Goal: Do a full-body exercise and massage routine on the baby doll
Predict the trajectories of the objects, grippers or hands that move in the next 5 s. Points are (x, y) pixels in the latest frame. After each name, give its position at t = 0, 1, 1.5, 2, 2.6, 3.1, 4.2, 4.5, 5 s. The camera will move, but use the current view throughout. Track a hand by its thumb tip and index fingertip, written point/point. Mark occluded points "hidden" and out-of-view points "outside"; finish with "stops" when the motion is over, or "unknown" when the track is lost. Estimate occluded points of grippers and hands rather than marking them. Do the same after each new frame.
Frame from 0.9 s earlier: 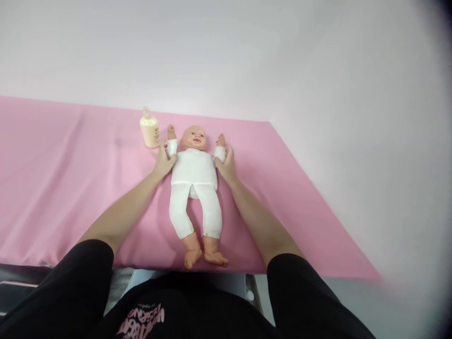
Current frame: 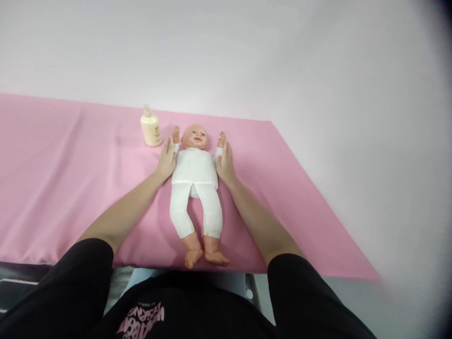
left hand: (178, 152)/(173, 137) (181, 154)/(167, 137) (178, 152)/(168, 136) (177, 153)/(173, 144) (184, 159)/(177, 146) (181, 153)/(177, 138) unknown
right hand: (218, 155)/(225, 140) (215, 157)/(229, 142) (218, 156)/(224, 140) (218, 154)/(218, 143) (212, 161)/(220, 145) (217, 156)/(224, 140) (219, 157)/(234, 141) (208, 170)/(209, 155) (220, 153)/(221, 145)

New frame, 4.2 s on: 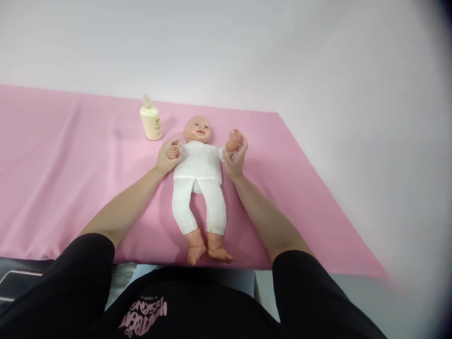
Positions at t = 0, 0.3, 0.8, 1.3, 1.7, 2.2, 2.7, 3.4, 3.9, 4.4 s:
right hand: (223, 151)/(238, 133) (211, 164)/(211, 149) (224, 147)/(224, 138) (221, 148)/(228, 139) (209, 165)/(213, 144) (220, 149)/(228, 133) (220, 148)/(226, 140) (212, 162)/(211, 153) (219, 149)/(224, 136) (217, 150)/(230, 135)

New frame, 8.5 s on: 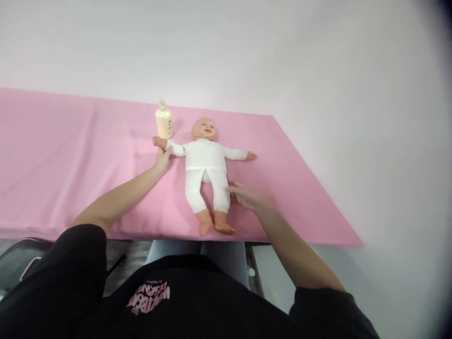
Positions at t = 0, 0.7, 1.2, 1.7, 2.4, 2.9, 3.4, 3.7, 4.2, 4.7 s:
right hand: (222, 187)/(217, 181) (231, 220)/(218, 216) (249, 210)/(225, 214) (258, 217)/(230, 212) (224, 171)/(221, 183) (240, 222)/(220, 218) (247, 175)/(234, 187) (228, 169)/(222, 176) (246, 206)/(226, 209) (246, 203)/(226, 205)

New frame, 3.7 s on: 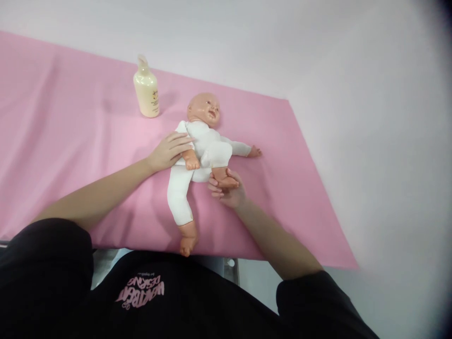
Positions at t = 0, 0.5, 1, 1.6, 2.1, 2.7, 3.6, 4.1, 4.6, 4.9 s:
left hand: (186, 155)/(191, 149) (159, 125)/(155, 114) (158, 126)/(155, 113) (189, 159)/(196, 156) (149, 117)/(141, 108) (162, 126)/(157, 110) (179, 141)/(178, 122) (145, 113)/(145, 115) (186, 153)/(188, 138) (188, 154)/(192, 143)
right hand: (223, 167)/(214, 176) (238, 223)/(213, 222) (239, 219)/(214, 215) (227, 172)/(214, 176) (232, 224)/(207, 228) (243, 227)/(214, 221) (228, 197)/(204, 196) (219, 235)/(205, 232) unknown

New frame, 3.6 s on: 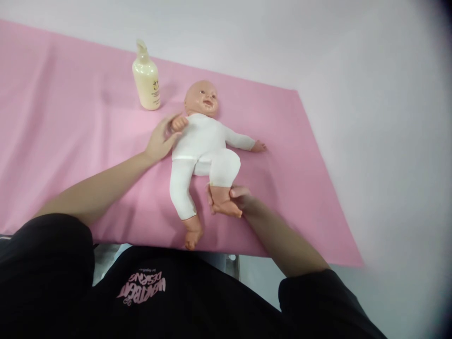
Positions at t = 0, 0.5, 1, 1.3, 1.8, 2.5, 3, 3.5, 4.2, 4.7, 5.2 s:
left hand: (180, 134)/(179, 115) (145, 105)/(146, 108) (188, 147)/(190, 132) (190, 148)/(194, 137) (152, 108)/(147, 103) (182, 139)/(183, 122) (187, 147)/(193, 139) (162, 118)/(154, 100) (188, 150)/(194, 146) (165, 123)/(163, 107) (150, 114)/(150, 98)
right hand: (231, 193)/(206, 191) (222, 232)/(207, 228) unknown

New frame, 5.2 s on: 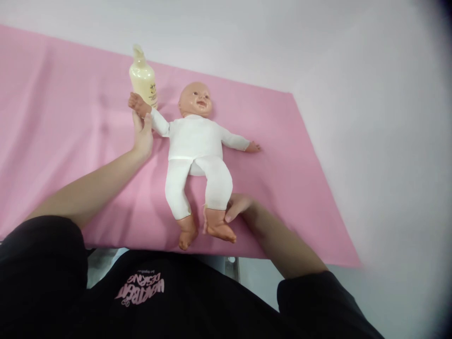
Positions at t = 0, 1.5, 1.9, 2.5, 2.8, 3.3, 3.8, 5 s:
left hand: (147, 117)/(147, 100) (144, 113)/(145, 109) (167, 133)/(168, 113) (185, 151)/(193, 145) (161, 124)/(156, 106) (150, 116)/(144, 100) (174, 142)/(179, 121) (170, 132)/(173, 118)
right hand: (228, 223)/(212, 224) (220, 228)/(200, 224) (246, 200)/(221, 208) (220, 166)/(211, 179) (234, 190)/(213, 204) (224, 219)/(209, 227) (252, 173)/(228, 183) (224, 191)/(205, 197)

